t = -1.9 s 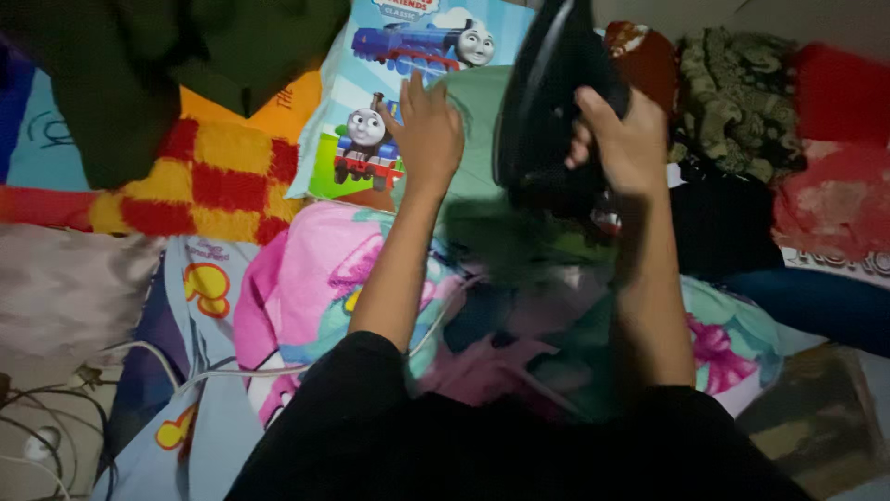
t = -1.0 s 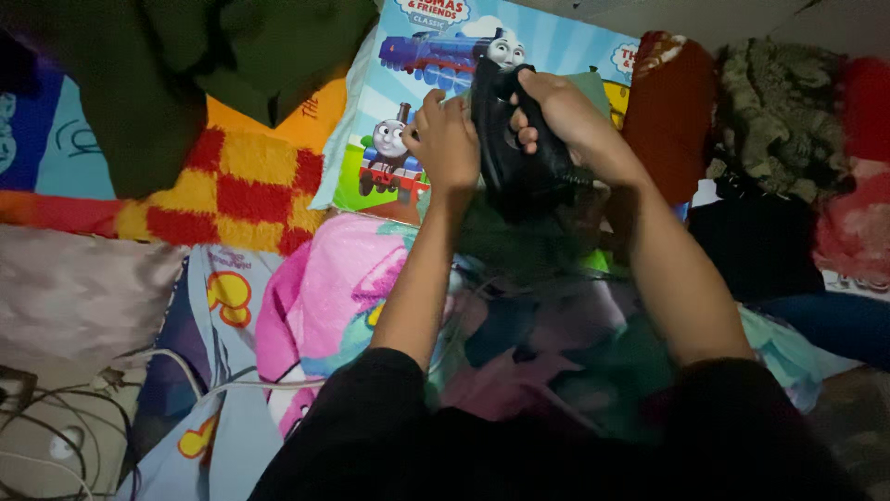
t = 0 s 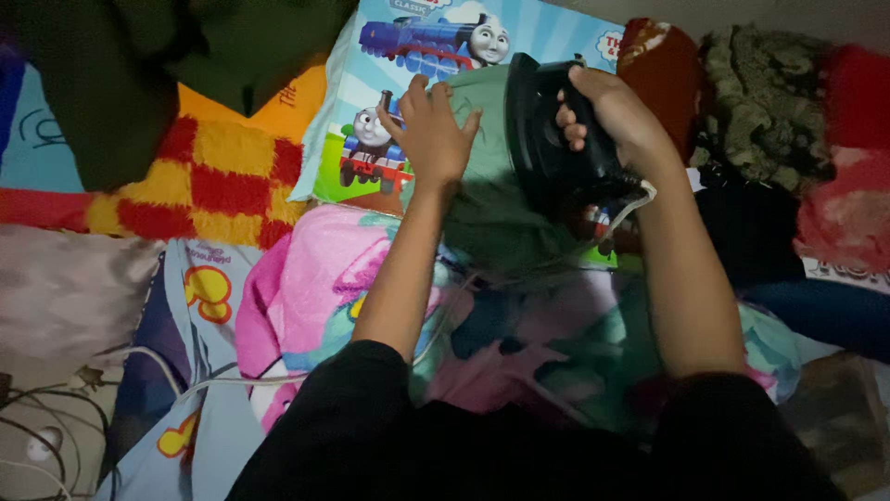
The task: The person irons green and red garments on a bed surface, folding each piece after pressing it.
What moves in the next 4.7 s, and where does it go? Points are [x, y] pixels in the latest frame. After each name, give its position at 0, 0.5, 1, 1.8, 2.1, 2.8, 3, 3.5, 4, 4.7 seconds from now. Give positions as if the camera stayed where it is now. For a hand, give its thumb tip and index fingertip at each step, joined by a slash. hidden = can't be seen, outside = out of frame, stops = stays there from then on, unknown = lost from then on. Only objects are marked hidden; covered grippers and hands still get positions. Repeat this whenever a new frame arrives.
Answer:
black electric iron: [559, 135] [571, 133] [574, 122] [587, 132] [596, 129] [628, 106] [640, 128] [635, 181] [641, 199] [641, 199]
light green shorts: [489, 167] [495, 160] [493, 158] [471, 152] [469, 151] [473, 145] [469, 142] [456, 141] [457, 143] [467, 147]
left hand: [480, 114]/[446, 89] [476, 114]/[444, 91] [461, 101]/[437, 81] [410, 83]/[398, 70] [403, 83]/[388, 66] [416, 90]/[401, 67] [409, 86]/[392, 63] [403, 104]/[402, 77] [399, 143]/[372, 122] [410, 144]/[389, 141]
right hand: [575, 67]/[566, 97] [586, 60]/[576, 90] [593, 41]/[581, 76] [613, 60]/[596, 92] [621, 58]/[605, 91] [630, 109]/[645, 106] [625, 165]/[645, 155] [577, 221]/[586, 208] [492, 271]/[505, 240] [489, 260]/[497, 243]

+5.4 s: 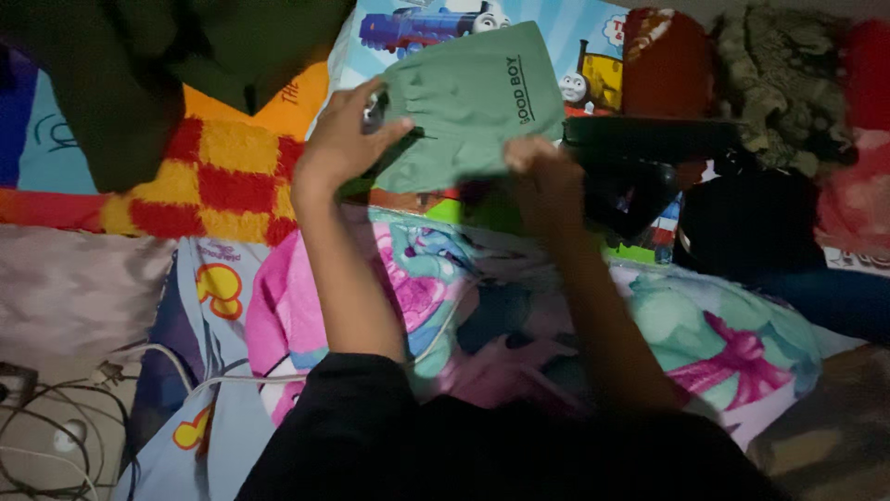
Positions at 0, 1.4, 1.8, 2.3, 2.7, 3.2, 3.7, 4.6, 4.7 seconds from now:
black electric iron: [637, 170] [637, 170] [637, 170] [637, 170] [637, 170] [637, 170] [637, 170] [633, 148] [618, 119]
light green shorts: [462, 111] [463, 97] [456, 99] [464, 93] [453, 95] [452, 94] [469, 87] [482, 91] [481, 86]
left hand: [411, 130]/[379, 77] [412, 78]/[400, 87] [397, 68]/[384, 80] [391, 73]/[361, 65] [385, 83]/[366, 63] [437, 136]/[399, 79] [447, 124]/[402, 72] [440, 110]/[417, 66] [444, 100]/[423, 66]
right hand: [516, 163]/[513, 160] [531, 43]/[532, 43] [514, 70]/[542, 34] [554, 70]/[565, 22] [515, 83]/[519, 49] [450, 133]/[478, 84] [590, 219]/[585, 212] [643, 166]/[706, 134] [632, 146]/[682, 85]

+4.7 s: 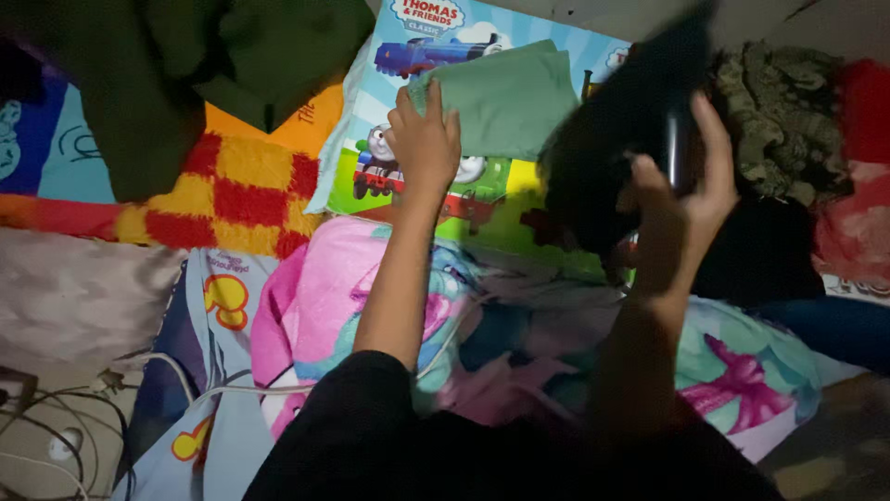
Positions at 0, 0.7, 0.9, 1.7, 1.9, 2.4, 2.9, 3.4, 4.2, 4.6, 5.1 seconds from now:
black electric iron: [629, 139] [493, 127] [491, 128] [514, 123] [526, 123] [569, 113] [595, 111] [499, 138] [541, 106] [570, 107] [563, 160]
light green shorts: [489, 103] [453, 112] [550, 73] [454, 99] [466, 110] [493, 105] [507, 100] [542, 55] [473, 95] [487, 91] [484, 118]
left hand: [454, 116]/[434, 83] [439, 110]/[434, 84] [439, 110]/[436, 82] [456, 118]/[435, 87] [453, 120]/[434, 88] [454, 116]/[436, 85] [451, 113]/[435, 81] [439, 110]/[425, 75] [446, 121]/[430, 78] [450, 123]/[430, 79] [444, 135]/[440, 89]
right hand: [640, 165]/[687, 108] [476, 79]/[474, 48] [468, 70]/[471, 52] [486, 59]/[489, 47] [498, 54]/[503, 43] [548, 45]/[551, 32] [583, 31]/[592, 20] [461, 82]/[464, 71] [516, 50]/[524, 27] [549, 46]/[562, 28] [538, 98]/[551, 80]

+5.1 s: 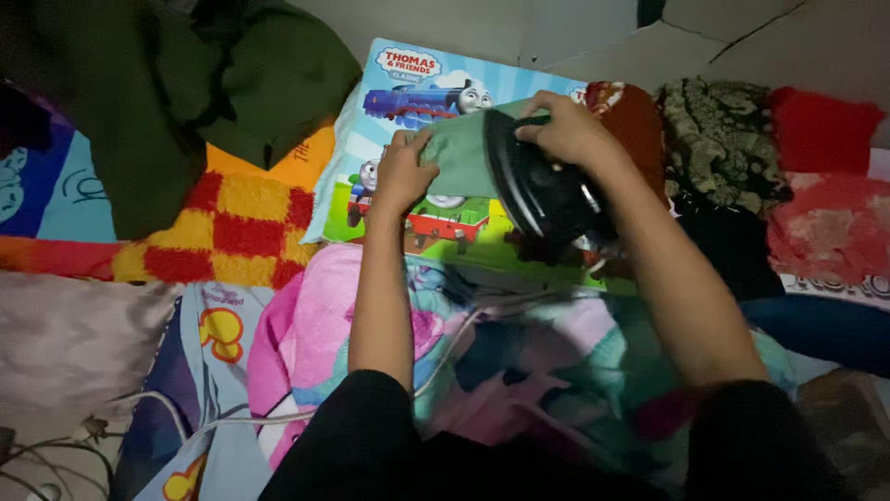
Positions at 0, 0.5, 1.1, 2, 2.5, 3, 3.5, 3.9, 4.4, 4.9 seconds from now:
black electric iron: [542, 184] [490, 170] [552, 161] [572, 179] [593, 171] [598, 156] [598, 156] [529, 189] [523, 186] [514, 164]
light green shorts: [470, 153] [450, 166] [477, 156] [478, 162] [452, 159] [437, 156] [437, 160] [425, 164] stops
left hand: [434, 168]/[430, 129] [430, 144]/[429, 128] [426, 146]/[428, 130] [410, 146]/[416, 132] [395, 147]/[397, 125] [489, 199]/[485, 191] [489, 172]/[483, 172] [471, 160]/[469, 152] [472, 176]/[472, 176] [470, 186]/[463, 164]
right hand: [517, 133]/[527, 118] [456, 126]/[465, 109] [529, 104]/[537, 90] [559, 120]/[570, 109] [607, 143]/[621, 123] [625, 152]/[641, 136] [622, 159]/[639, 143] [519, 149]/[526, 130] [504, 140]/[513, 124] [487, 109]/[497, 93]

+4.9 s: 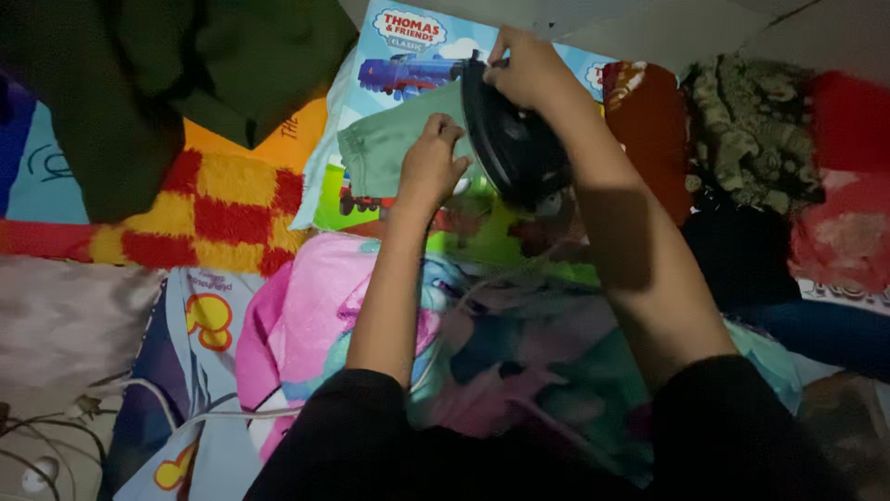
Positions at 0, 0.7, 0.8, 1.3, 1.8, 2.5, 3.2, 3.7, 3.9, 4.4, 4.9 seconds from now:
black electric iron: [515, 139] [512, 147] [513, 157] [510, 133] [552, 149] [530, 154] [518, 152] [540, 132] [552, 119] [540, 100] [486, 150]
light green shorts: [414, 132] [413, 134] [412, 134] [412, 136] [455, 140] [455, 136] [441, 142] [454, 139] [462, 132] [456, 125] [450, 157]
left hand: [466, 163]/[460, 138] [465, 166]/[459, 127] [465, 168]/[460, 129] [460, 166]/[453, 131] [502, 154]/[496, 118] [480, 167]/[468, 128] [422, 165]/[399, 118] [424, 164]/[403, 117] [421, 163]/[400, 116] [433, 149]/[408, 109] [426, 128]/[415, 113]
right hand: [487, 76]/[499, 58] [482, 85]/[495, 70] [485, 104]/[497, 88] [485, 68]/[498, 52] [532, 92]/[544, 78] [506, 96]/[516, 82] [490, 89]/[499, 71] [518, 71]/[526, 58] [534, 60]/[545, 45] [518, 37]/[532, 9] [447, 97]/[455, 78]

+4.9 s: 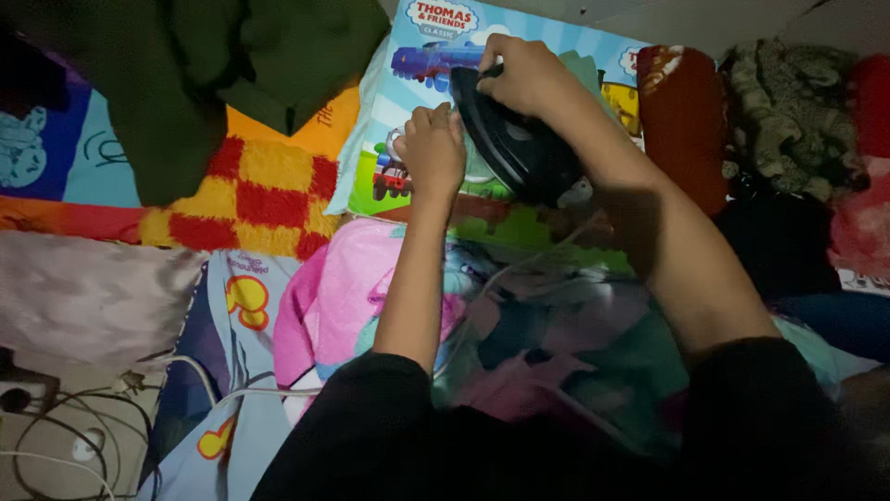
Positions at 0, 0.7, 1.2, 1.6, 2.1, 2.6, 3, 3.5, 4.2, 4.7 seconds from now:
black electric iron: [517, 139] [569, 115] [607, 112] [620, 117] [610, 140] [615, 143] [641, 118] [656, 169] [664, 180] [664, 180]
light green shorts: [480, 146] [496, 129] [515, 124] [519, 115] [498, 129] [461, 126] [456, 126] [462, 135] stops
left hand: [456, 118]/[446, 103] [456, 127]/[447, 116] [454, 125]/[446, 114] [449, 123]/[437, 114] [420, 132]/[410, 124] [372, 132]/[358, 122] [515, 166]/[508, 141] [526, 161]/[524, 154] [519, 146]/[521, 140] [497, 163]/[502, 162]
right hand: [479, 85]/[488, 66] [544, 55]/[552, 42] [590, 45]/[600, 22] [606, 49]/[626, 30] [594, 72]/[610, 60] [612, 80]/[626, 65] [669, 92]/[689, 71] [659, 203]/[699, 199] [526, 202]/[524, 174] [531, 162]/[520, 141]

